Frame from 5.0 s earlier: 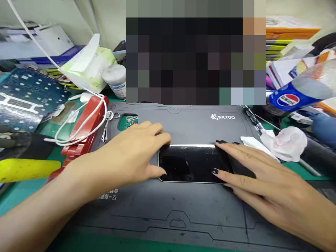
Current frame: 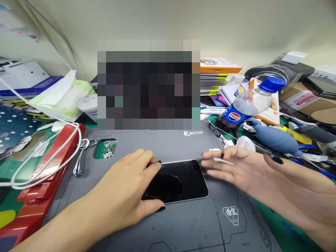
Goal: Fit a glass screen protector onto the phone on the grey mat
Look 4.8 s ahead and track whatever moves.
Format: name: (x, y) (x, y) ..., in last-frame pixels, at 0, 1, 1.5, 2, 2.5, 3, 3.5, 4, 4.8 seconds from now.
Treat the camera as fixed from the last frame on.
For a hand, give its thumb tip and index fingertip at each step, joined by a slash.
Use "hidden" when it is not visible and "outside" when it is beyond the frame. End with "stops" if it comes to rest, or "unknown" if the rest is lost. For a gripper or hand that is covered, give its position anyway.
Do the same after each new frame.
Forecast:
clear glass screen protector: (173, 180) (174, 180) (174, 180) (174, 180) (174, 179) (175, 179) (169, 146) (152, 140) (156, 140)
white cleaning wipe: (215, 150) (215, 150) (215, 150) (215, 150) (215, 150) (215, 150) (215, 150) (226, 160) (140, 188)
left hand: (157, 195)/(159, 171) (156, 193)/(158, 171) (157, 195)/(158, 172) (158, 195)/(158, 173) (157, 194)/(159, 171) (156, 197)/(157, 171) (150, 175)/(150, 151) (140, 150)/(140, 129) (141, 142)/(139, 131)
right hand: (264, 152)/(224, 156) (256, 154)/(220, 157) (249, 154)/(216, 156) (252, 148)/(216, 155) (249, 138)/(215, 152) (253, 136)/(220, 150) (250, 150)/(241, 149) (238, 152)/(236, 154) (167, 217)/(146, 202)

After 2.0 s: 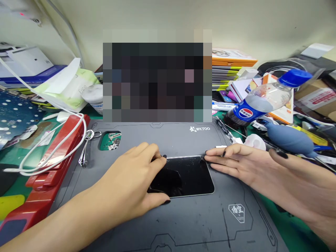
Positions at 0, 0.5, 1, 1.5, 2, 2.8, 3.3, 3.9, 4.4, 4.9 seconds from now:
clear glass screen protector: (180, 176) (179, 175) (181, 176) (176, 142) (156, 136) stops
white cleaning wipe: (222, 148) (222, 148) (222, 148) (222, 148) (237, 157) (152, 176) (158, 162) (152, 177) (158, 171) (164, 165)
left hand: (163, 190)/(163, 168) (162, 189)/(164, 166) (161, 191)/(162, 166) (155, 169)/(156, 146) (145, 144)/(145, 123) (146, 136)/(145, 125) (146, 130)/(145, 124) (133, 131)/(146, 130) (142, 131)/(144, 127) (133, 130)/(144, 130)
right hand: (270, 147)/(228, 152) (265, 136)/(226, 149) (271, 134)/(232, 148) (267, 148)/(254, 148) (251, 151)/(249, 152) (172, 212)/(151, 195) (166, 192)/(148, 176) (161, 197)/(150, 186) unknown

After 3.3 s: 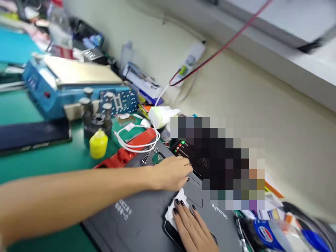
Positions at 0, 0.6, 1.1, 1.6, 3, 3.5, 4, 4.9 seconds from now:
white cleaning wipe: (177, 208) (169, 217) (175, 216) (180, 215) (225, 231) stops
yellow squeeze bottle: (98, 144) (98, 144) (98, 144) (98, 144) (98, 144) (98, 144) (121, 159) (172, 208)
left hand: (185, 177)/(186, 172) (182, 173)/(187, 178) (180, 174)/(183, 173) (183, 172)/(188, 178) (186, 180)/(197, 186) (83, 145)/(72, 131) (115, 167)/(128, 151) (164, 200)/(176, 214)
right hand: (171, 241)/(167, 213) (174, 241)/(167, 223) unknown

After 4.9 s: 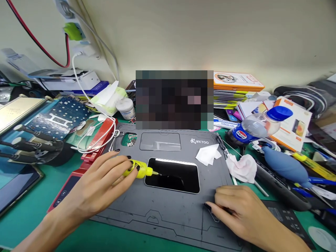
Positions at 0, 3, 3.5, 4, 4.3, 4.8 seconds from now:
white cleaning wipe: (208, 155) (208, 155) (208, 150) (188, 177) (191, 179) (186, 175)
yellow squeeze bottle: (135, 169) hidden (59, 171) stops
right hand: (208, 197)/(227, 215) (214, 182)/(209, 180) (208, 178)/(199, 157) (201, 197)/(185, 185) (196, 195)/(184, 186) (187, 191)/(178, 177)

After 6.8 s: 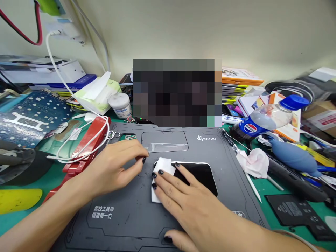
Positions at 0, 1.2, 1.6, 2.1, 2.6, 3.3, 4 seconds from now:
white cleaning wipe: (162, 178) (167, 166) (165, 171) (165, 168) (166, 169) (166, 173) (164, 177)
right hand: (162, 233)/(153, 192) (164, 214)/(157, 177) (165, 220)/(156, 184) (165, 212)/(156, 181) (165, 210)/(157, 181) (165, 220)/(159, 183) (164, 225)/(158, 184)

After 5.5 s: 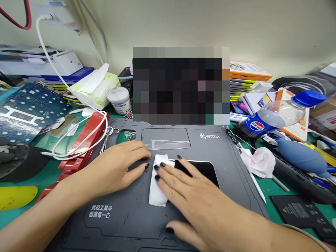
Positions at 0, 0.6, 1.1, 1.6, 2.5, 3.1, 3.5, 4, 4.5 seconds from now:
white cleaning wipe: (160, 180) (161, 185) (172, 189) (187, 192) (181, 177) (203, 171) (202, 181) (210, 171) (212, 173)
left hand: (143, 159)/(149, 160) (143, 160)/(150, 161) (147, 178)/(153, 160) (149, 187)/(158, 160) stops
right hand: (165, 223)/(154, 183) (165, 218)/(157, 183) (169, 217)/(168, 194) (179, 216)/(182, 188) (184, 214)/(178, 185) (218, 208)/(199, 178) (221, 221)/(201, 190) (220, 205)/(203, 180) (226, 195)/(209, 176)

